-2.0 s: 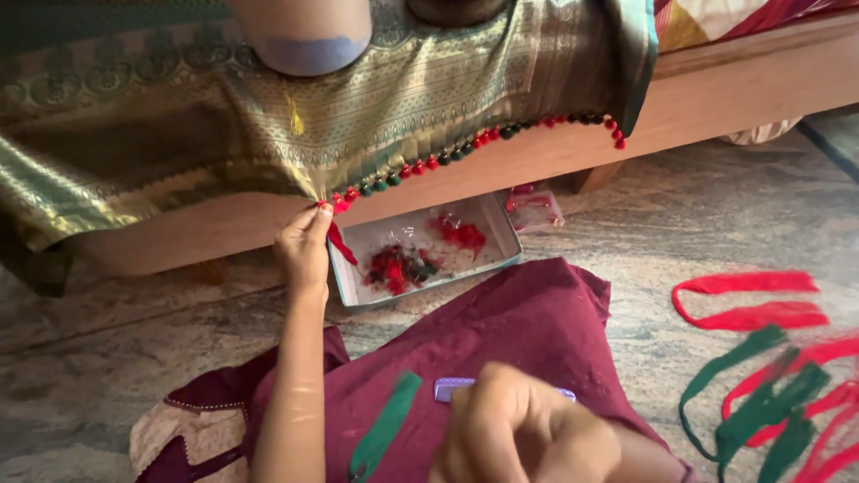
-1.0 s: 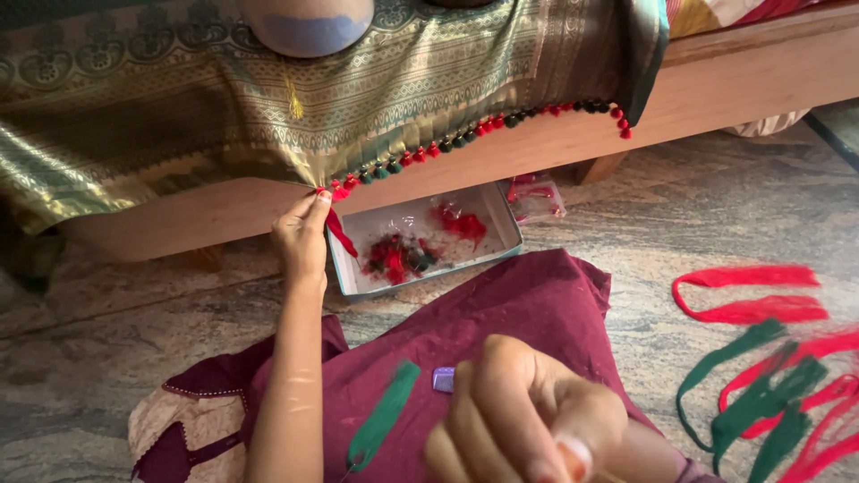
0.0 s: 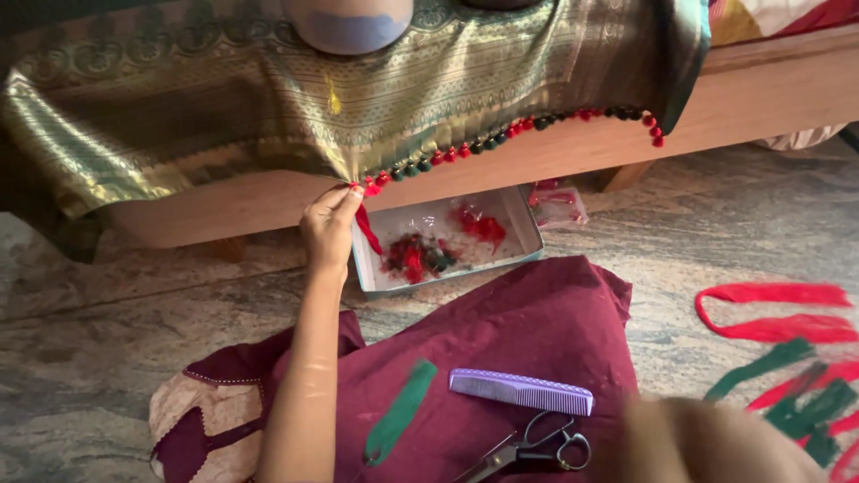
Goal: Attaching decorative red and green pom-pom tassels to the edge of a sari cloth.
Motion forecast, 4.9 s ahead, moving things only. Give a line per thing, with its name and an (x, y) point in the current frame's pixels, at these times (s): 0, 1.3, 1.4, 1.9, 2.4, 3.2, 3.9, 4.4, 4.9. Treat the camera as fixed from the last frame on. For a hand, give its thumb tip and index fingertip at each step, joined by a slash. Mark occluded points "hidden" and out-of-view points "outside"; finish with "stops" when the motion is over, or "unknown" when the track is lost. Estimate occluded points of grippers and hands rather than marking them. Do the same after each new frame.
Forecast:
left hand: (357, 190)/(360, 187) (374, 199)/(376, 199) (372, 200)/(370, 199) (368, 191)/(379, 187) (368, 187)/(372, 186) (369, 189)/(378, 188) (366, 188)/(367, 189) (363, 188)/(372, 189) (385, 179)/(373, 185)

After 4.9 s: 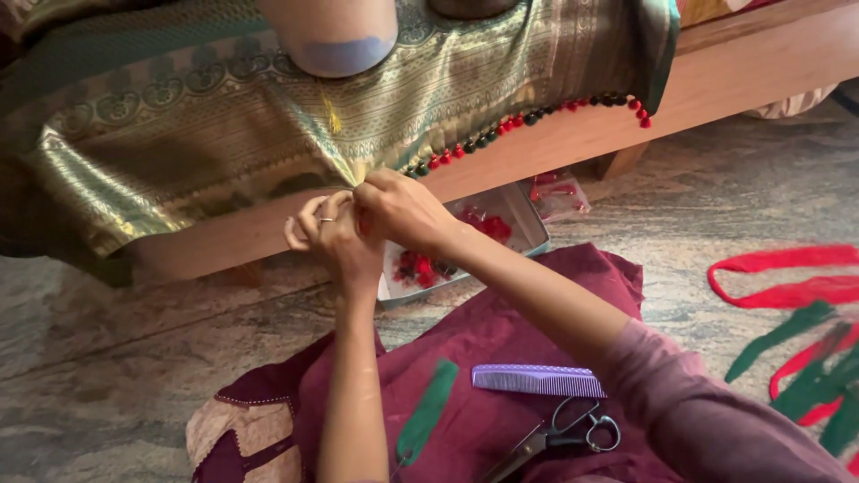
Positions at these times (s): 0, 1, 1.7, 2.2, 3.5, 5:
red thread bundle: (375, 240) (382, 237) (380, 230) (376, 221) (373, 219) (381, 237)
left hand: (374, 197)/(363, 204) (364, 198)/(368, 201) (355, 190)/(354, 188) (353, 190)/(349, 188) (350, 190)/(347, 192) (359, 189)/(353, 190)
right hand: (369, 206)/(365, 197) (373, 189)/(369, 192) (373, 192)/(375, 192) (372, 188)/(368, 180) (377, 200)/(378, 197) (372, 187)/(367, 182)

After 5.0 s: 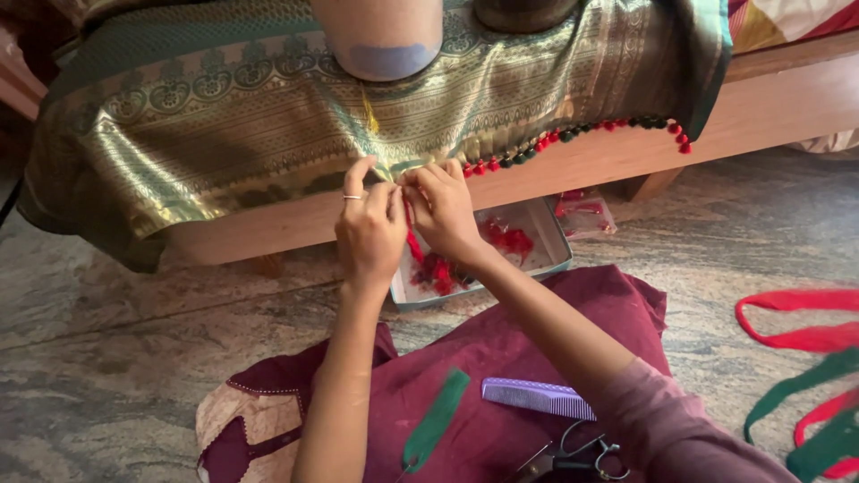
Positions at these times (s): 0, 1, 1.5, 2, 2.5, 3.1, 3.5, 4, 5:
red thread bundle: (412, 239) (415, 226) (412, 229) (401, 230) (407, 222) (409, 214) (407, 220) (405, 225) (406, 238)
black-handled scissors: (557, 463) (557, 463) (557, 463) (557, 463) (557, 463) (551, 467) (545, 401) (533, 274) (486, 266)
left hand: (396, 189)/(390, 190) (380, 179)/(395, 185) (384, 171)/(391, 197) (363, 190)/(378, 193) (392, 183)/(379, 197) (389, 190)/(381, 197) (383, 190)/(384, 197) (375, 198)/(380, 199) (372, 206)/(374, 208)
right hand: (408, 188)/(404, 183) (425, 177)/(428, 175) (404, 178)/(406, 174) (404, 191)/(406, 189) (495, 392)/(502, 390) (557, 452)/(558, 438) (577, 430)/(574, 411) (515, 310)/(522, 312) (487, 294)/(498, 305)

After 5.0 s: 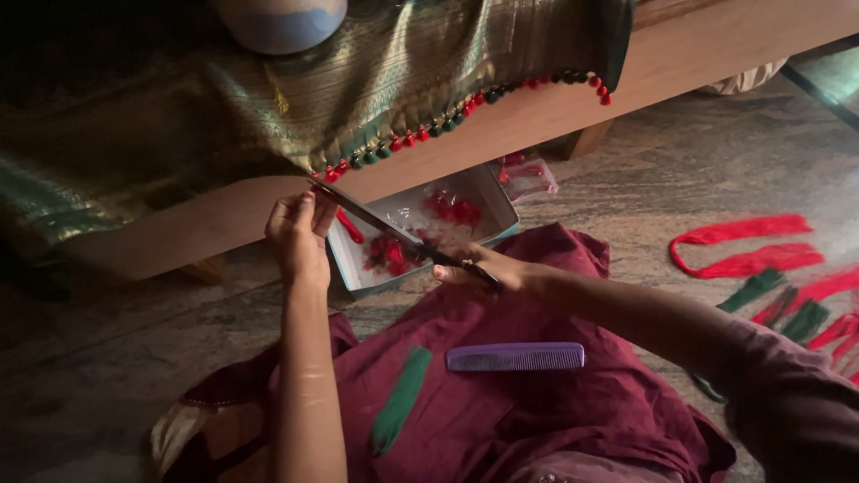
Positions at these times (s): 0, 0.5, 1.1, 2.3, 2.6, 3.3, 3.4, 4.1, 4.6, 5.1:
red thread bundle: (348, 225) (345, 202) (362, 226) (347, 237) (350, 243) (350, 242) (348, 237) (350, 246) (388, 254) (411, 267)
black-handled scissors: (409, 239) (421, 243) (450, 238) (406, 189) (408, 188) (411, 192) (409, 192) (533, 434) (566, 456) (566, 456)
left hand: (306, 196)/(308, 198) (320, 195)/(318, 197) (327, 186)/(337, 182) (337, 203)/(352, 198) (337, 202)/(353, 200) (339, 202)/(354, 202) (338, 201)/(353, 202) (343, 219)/(356, 222) (368, 213)/(380, 215) (385, 225)/(398, 227)
right hand: (436, 272)/(450, 282) (448, 275)/(471, 290) (492, 269)/(502, 268) (482, 200)/(477, 189) (469, 213)/(477, 190) (476, 210)/(476, 197) (478, 208)/(472, 198) (583, 427)/(552, 402) (458, 305)/(448, 286) (437, 316)/(431, 312)

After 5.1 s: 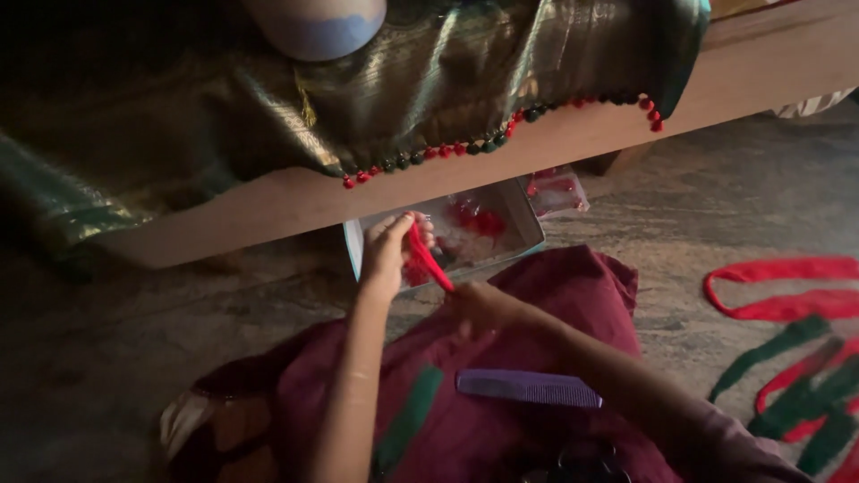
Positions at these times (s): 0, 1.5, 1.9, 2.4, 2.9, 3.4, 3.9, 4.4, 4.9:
green and gold sari: (342, 102) (355, 97) (355, 98) (354, 92) (357, 95) (364, 95) (365, 95) (359, 92) (344, 97)
red thread bundle: (428, 259) (440, 418) stops
left hand: (407, 215)/(419, 218) (363, 183)/(365, 179) (356, 187)/(357, 189) (365, 172)/(376, 183) (349, 173)/(355, 171) (380, 184)/(380, 186) (397, 177)/(398, 172) (378, 182)/(384, 177) (414, 194)/(424, 190)
right hand: (449, 310)/(443, 305) (398, 182)/(384, 181) (412, 152)/(407, 156) (438, 143)/(432, 151) (438, 145)/(435, 154) (413, 179)/(415, 176) (441, 155)/(436, 159) (428, 199)/(440, 174) (466, 201)/(467, 194)

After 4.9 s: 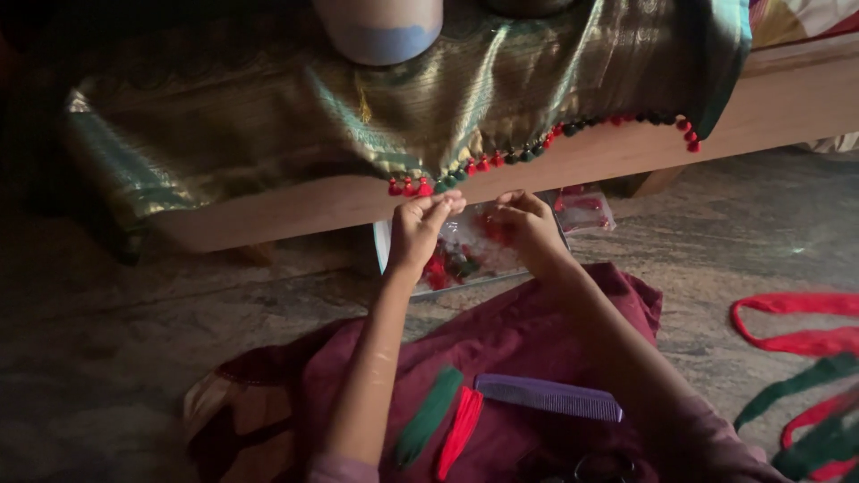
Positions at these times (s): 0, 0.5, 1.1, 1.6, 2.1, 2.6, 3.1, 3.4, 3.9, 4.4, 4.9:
green thread bundle: (428, 415) (428, 415) (428, 415) (440, 379) (425, 312) (413, 257) (412, 256) (413, 254) (410, 253) (403, 249) (395, 250)
left hand: (447, 199)/(457, 196) (387, 242)/(394, 237) (353, 249)/(364, 246) (384, 198)/(386, 189) (373, 184)/(370, 186) (380, 194)/(377, 208) (373, 197)/(373, 197) (376, 198)/(374, 197) (378, 195)/(374, 191) (380, 194)/(376, 191) (374, 190)/(368, 201)
right hand: (498, 210)/(499, 202) (427, 369)/(413, 361) outside (426, 412)/(426, 404) (425, 239)/(422, 232) (408, 217)/(407, 214) (400, 213)/(399, 214) (399, 215)/(396, 215) (398, 208)/(397, 210) (395, 207)/(397, 210) (394, 206)/(389, 203)

